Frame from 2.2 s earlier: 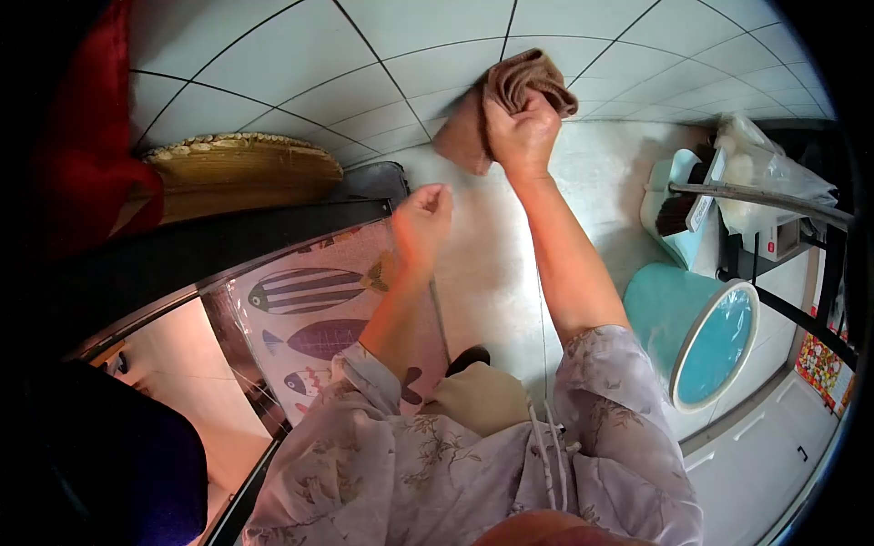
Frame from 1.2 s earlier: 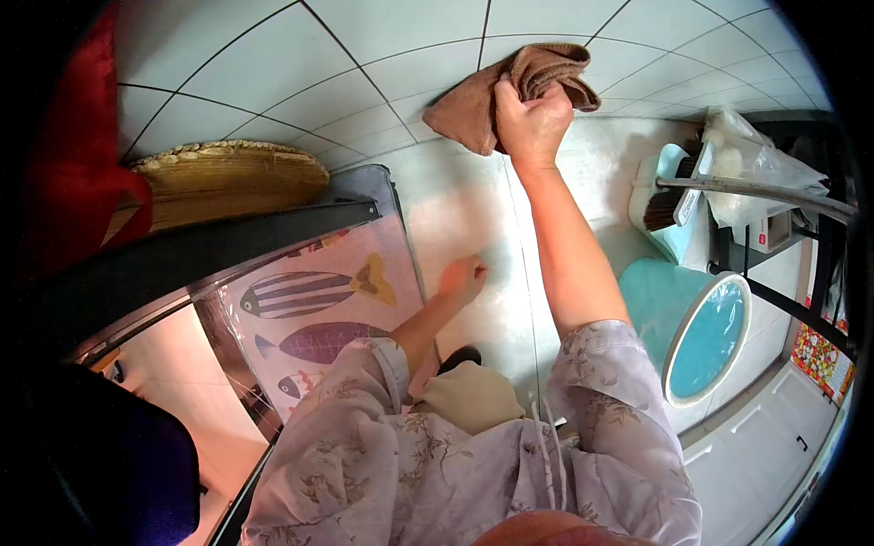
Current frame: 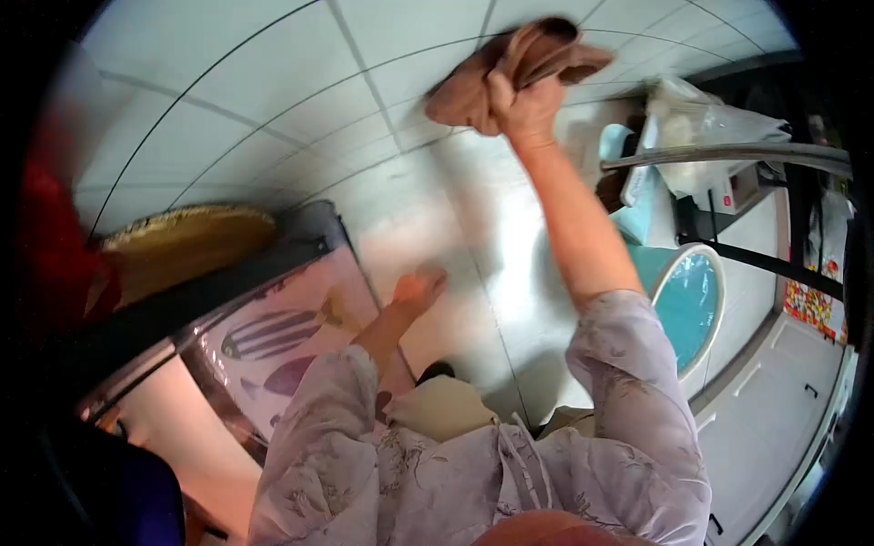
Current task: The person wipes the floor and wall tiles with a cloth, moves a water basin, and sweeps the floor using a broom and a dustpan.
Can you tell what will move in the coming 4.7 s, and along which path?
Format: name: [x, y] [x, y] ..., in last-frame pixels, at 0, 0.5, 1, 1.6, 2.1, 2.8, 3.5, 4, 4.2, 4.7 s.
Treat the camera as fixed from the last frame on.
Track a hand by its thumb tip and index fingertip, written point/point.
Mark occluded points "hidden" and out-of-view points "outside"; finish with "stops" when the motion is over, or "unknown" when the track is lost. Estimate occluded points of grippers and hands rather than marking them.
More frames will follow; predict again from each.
brown cleaning cloth: [512, 71] [659, 65] [486, 119] [440, 132] [358, 146] [445, 141] [531, 247] [530, 316] [532, 314] [526, 328]
left hand: [444, 285]/[440, 280] [450, 307]/[457, 247] unknown
right hand: [490, 69]/[512, 52] [682, 49]/[688, 50] [508, 96]/[528, 98] [433, 117]/[455, 109] [345, 158]/[358, 148] [437, 156]/[442, 156] [558, 252]/[546, 228] [549, 331]/[546, 320] [549, 328]/[548, 325] [547, 324]/[543, 321]

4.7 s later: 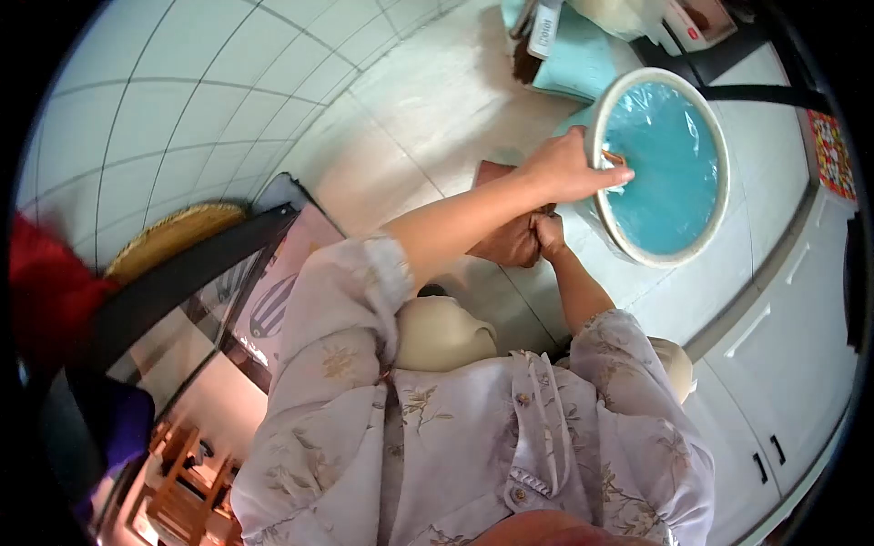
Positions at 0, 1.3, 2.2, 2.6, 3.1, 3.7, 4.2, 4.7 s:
brown cleaning cloth: [508, 229] [504, 205] [519, 193] [564, 161] [588, 232] [584, 309] [637, 326] [661, 282]
turquoise bin with white rim: [653, 167] [333, 143] [311, 150] stops
light blue long-handled dustpan: [571, 60] [571, 60] [571, 60] [571, 60] [571, 60] [571, 60] [568, 63] [544, 72]
left hand: [623, 177]/[583, 147] [278, 217]/[277, 203] [259, 239]/[215, 228] unknown
right hand: [529, 219]/[526, 218] [530, 219]/[528, 218] [561, 199]/[554, 191] [621, 177]/[609, 169] [669, 249]/[651, 225] [671, 360]/[669, 340] [746, 425]/[747, 381] [779, 339]/[771, 312]

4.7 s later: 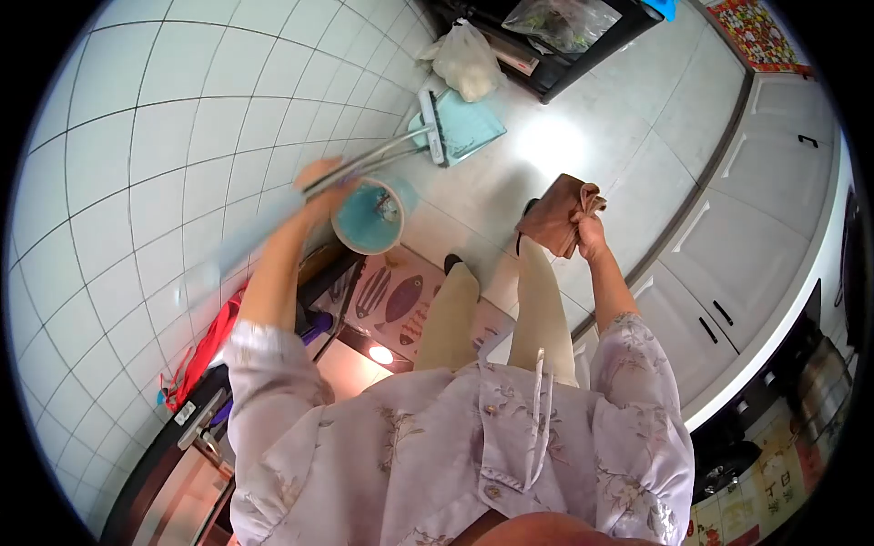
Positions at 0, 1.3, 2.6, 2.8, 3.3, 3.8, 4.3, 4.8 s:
brown cleaning cloth: [560, 214] [435, 111] [435, 111] [435, 111] hidden hidden hidden hidden
broom with metal handle: [434, 130] [471, 224] [693, 90] [720, 55] [693, 15] outside outside [662, 1]
light blue long-handled dustpan: [464, 127] [496, 219] [623, 116] [632, 102] [640, 81] [625, 60] stops
left hand: [355, 179]/[349, 172] [392, 346]/[392, 333] [690, 180]/[684, 167] [714, 137]/[705, 124] [723, 71]/[715, 67] [736, 43]/[723, 37] [727, 37]/[716, 33] [719, 30]/[708, 28]
right hand: [572, 216]/[570, 206] [516, 232]/[514, 228] [795, 212]/[794, 218] [770, 178]/[767, 173] [768, 98]/[764, 89] [745, 53]/[740, 46] [742, 53]/[737, 46] [764, 88]/[758, 73]

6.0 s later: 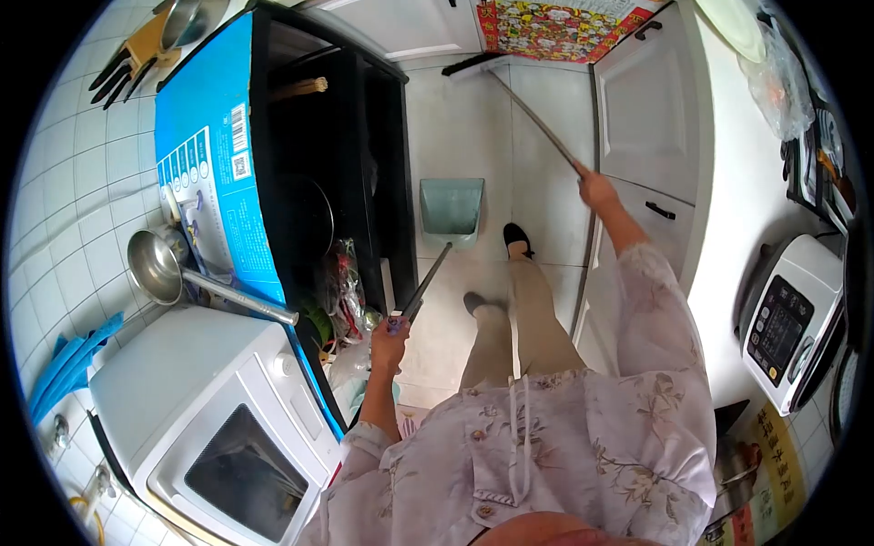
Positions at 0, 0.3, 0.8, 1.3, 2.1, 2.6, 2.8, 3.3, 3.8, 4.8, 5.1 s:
broom with metal handle: [477, 64] [532, 90] [567, 94] [539, 132] [469, 192] [426, 124] [421, 166] [430, 219] [427, 268] [473, 275] [476, 343]
light blue long-handled dustpan: [451, 210] [451, 212] [454, 219] [449, 254] [431, 307] [425, 301] [424, 311] [427, 347] [425, 368] [438, 391] [437, 402]
left hand: [407, 323]/[405, 321] [407, 324]/[405, 322] [407, 326]/[405, 323] [412, 354]/[410, 349] [405, 394]/[403, 390] [410, 411]/[407, 407] [410, 418]/[408, 413] [411, 435]/[407, 429] [411, 442]/[407, 437] [417, 461]/[415, 457] [410, 460]/[409, 456]
right hand: [582, 180]/[576, 160] [604, 236]/[605, 214] [589, 242]/[597, 222] [578, 288]/[587, 266] [547, 325]/[550, 305] [496, 218]/[494, 199] [523, 269]/[516, 247] [545, 324]/[541, 304] [531, 351]/[525, 332] [539, 378]/[541, 360] [531, 437]/[534, 423]

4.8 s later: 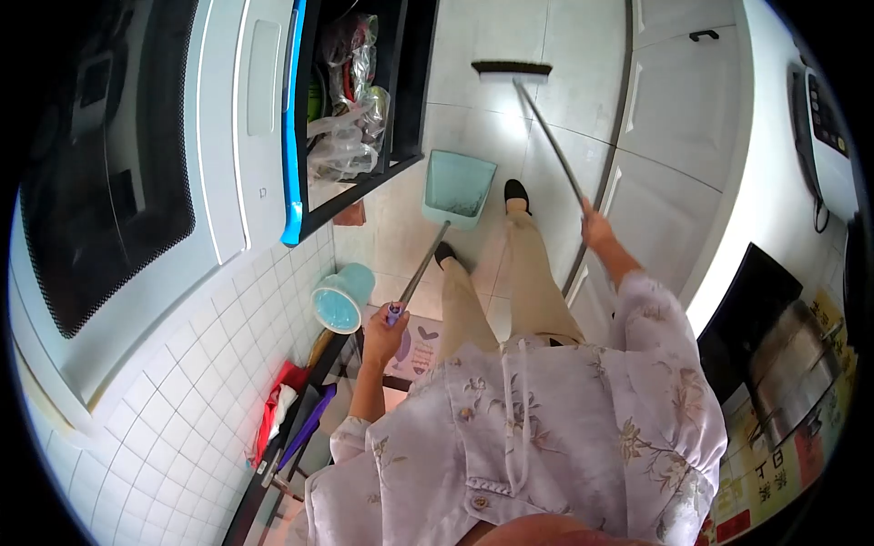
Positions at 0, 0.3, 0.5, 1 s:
broom with metal handle: [512, 71] [508, 152] [535, 122] [522, 186]
light blue long-handled dustpan: [457, 188] [452, 209] [445, 217] [427, 254]
left hand: [407, 313]/[403, 310] [394, 318]/[392, 314] [385, 324]/[383, 319] [370, 339]/[368, 330]
right hand: [581, 219]/[583, 196] [568, 309]/[573, 285] [577, 287]/[584, 266] [535, 315]/[544, 297]

